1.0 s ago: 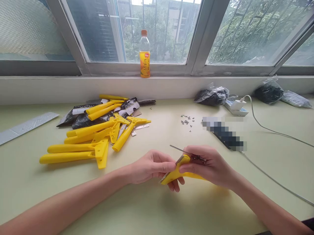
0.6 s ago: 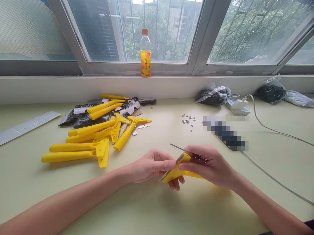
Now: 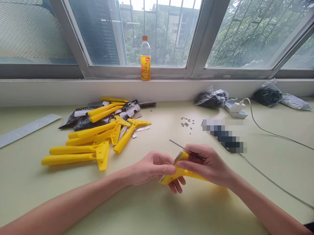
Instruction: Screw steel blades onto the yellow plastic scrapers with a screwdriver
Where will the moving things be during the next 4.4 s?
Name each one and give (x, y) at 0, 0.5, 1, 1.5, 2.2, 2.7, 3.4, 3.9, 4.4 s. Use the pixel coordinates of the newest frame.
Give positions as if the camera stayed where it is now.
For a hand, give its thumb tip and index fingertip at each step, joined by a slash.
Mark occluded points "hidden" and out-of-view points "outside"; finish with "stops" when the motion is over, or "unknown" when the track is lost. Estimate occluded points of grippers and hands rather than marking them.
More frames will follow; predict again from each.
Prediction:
yellow plastic scraper with steel blade: (183, 172) (184, 171) (183, 162) (185, 166) (196, 196) (196, 191) (185, 163) (182, 160) (178, 159)
small red-handled screwdriver: (190, 153) (185, 151) (200, 129) (194, 134) (210, 192) (215, 201) (200, 124) (197, 127) (186, 146)
left hand: (177, 169)/(183, 177) (182, 169)/(184, 177) (178, 156)/(176, 163) (178, 159)/(177, 166) (178, 194)/(192, 189) unknown
right hand: (180, 165)/(194, 167) (177, 160)/(187, 164) (193, 131)/(194, 131) (191, 133)/(190, 137) (198, 187)/(191, 190) (209, 201)/(190, 196) (195, 124)/(194, 128) (192, 127)/(192, 129) (178, 148)/(180, 151)

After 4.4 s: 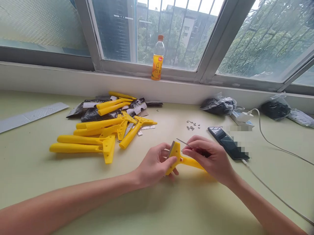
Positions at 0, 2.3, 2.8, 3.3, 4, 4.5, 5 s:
yellow plastic scraper with steel blade: (185, 161) (180, 153) (181, 153) (181, 154) (172, 148) (173, 148) (175, 152)
small red-handled screwdriver: (195, 149) hidden hidden hidden (185, 145) (184, 145) (187, 146)
left hand: (183, 157)/(179, 155) (173, 149)/(172, 147) (173, 150)/(171, 147) (175, 151)/(173, 148) (177, 150)/(174, 147) (177, 151)/(175, 148) (178, 153)/(177, 150)
right hand: (186, 150)/(188, 153) outside unknown

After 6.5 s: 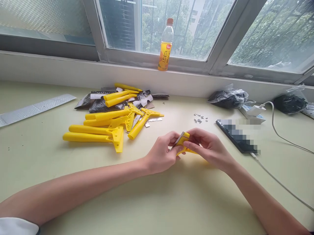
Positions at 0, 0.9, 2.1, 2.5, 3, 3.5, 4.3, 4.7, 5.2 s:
yellow plastic scraper with steel blade: (184, 144) (189, 144) (182, 133) (183, 133) (181, 132) (179, 130) stops
small red-handled screwdriver: (193, 140) (194, 145) (197, 146) (197, 146) (197, 147) (199, 140) (199, 139) stops
left hand: (188, 146)/(186, 145) (185, 150)/(189, 148) (182, 134)/(173, 133) (181, 134)/(173, 134) (181, 135)/(174, 133) (179, 132)/(172, 131) stops
right hand: (186, 143)/(184, 141) (190, 147)/(188, 146) (195, 145)/(187, 138) (194, 146)/(186, 140) (195, 147)/(187, 140) (194, 140)/(197, 144) (199, 141)/(198, 143) (195, 142)/(196, 141) (198, 141)/(200, 145)

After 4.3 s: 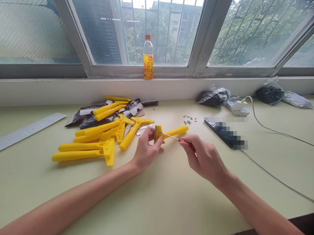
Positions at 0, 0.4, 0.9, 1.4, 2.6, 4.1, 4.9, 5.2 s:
small red-handled screwdriver: (184, 142) (182, 143) (182, 143) (180, 144) (182, 140) (181, 142) (177, 142) (177, 144)
left hand: (166, 137)/(160, 136) (165, 136)/(160, 135) (166, 137)/(160, 137) (165, 136)/(159, 135) (164, 136)/(160, 135) (163, 139)/(156, 139) stops
right hand: (184, 144)/(184, 146) (181, 146)/(183, 145) (183, 145)/(186, 148) (179, 147)/(186, 154) (181, 142)/(180, 141) (179, 145)/(184, 151) (174, 146)/(177, 148) (175, 148)/(173, 152)

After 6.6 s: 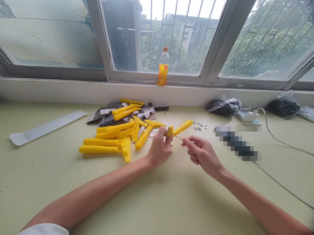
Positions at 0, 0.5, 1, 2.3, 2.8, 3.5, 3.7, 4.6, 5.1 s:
yellow plastic scraper with steel blade: (177, 132) (176, 134) (178, 134) (175, 132) (178, 128) (190, 151) (199, 160) (214, 181) (214, 181)
small red-handled screwdriver: (187, 143) (187, 145) (188, 145) (185, 144) (183, 145) (202, 147) (211, 155) (228, 177) (228, 178)
left hand: (174, 137)/(169, 138) (175, 137)/(170, 137) (175, 137)/(169, 138) (169, 141)/(169, 138) (171, 136)/(169, 136) (176, 155)/(182, 163) (182, 166)/(191, 174) (197, 127)/(199, 129) (202, 125)/(202, 127)
right hand: (184, 139)/(186, 147) (182, 143)/(185, 150) (183, 143)/(187, 151) (182, 140)/(184, 147) (183, 141)/(184, 148) (208, 150)/(200, 149) (213, 158)/(205, 152) (220, 183)/(226, 182) (220, 183)/(226, 181)

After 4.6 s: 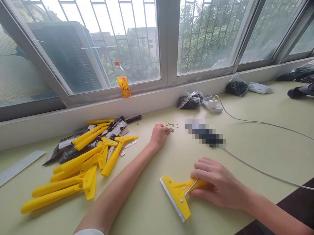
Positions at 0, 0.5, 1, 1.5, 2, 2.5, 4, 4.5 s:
yellow plastic scraper with steel blade: (186, 189) (186, 189) (186, 190) (187, 187) (175, 171) (155, 159) (160, 165) (149, 163)
small red-handled screwdriver: (198, 180) (198, 181) (198, 180) (198, 179) (189, 161) (172, 131) (172, 132) (147, 175)
left hand: (169, 131)/(172, 132) (170, 129)/(172, 131) (169, 180)/(172, 184) (175, 206)/(174, 189) (159, 179)/(158, 182) (146, 168)/(145, 174) (150, 176)/(149, 177) (148, 174)/(147, 176)
right hand: (192, 190)/(197, 186) (191, 190)/(197, 185) (191, 192)/(197, 184) (191, 192)/(199, 185) (178, 174)/(185, 171) (170, 133)/(170, 133) (164, 137)/(164, 139) (146, 170)/(147, 178)

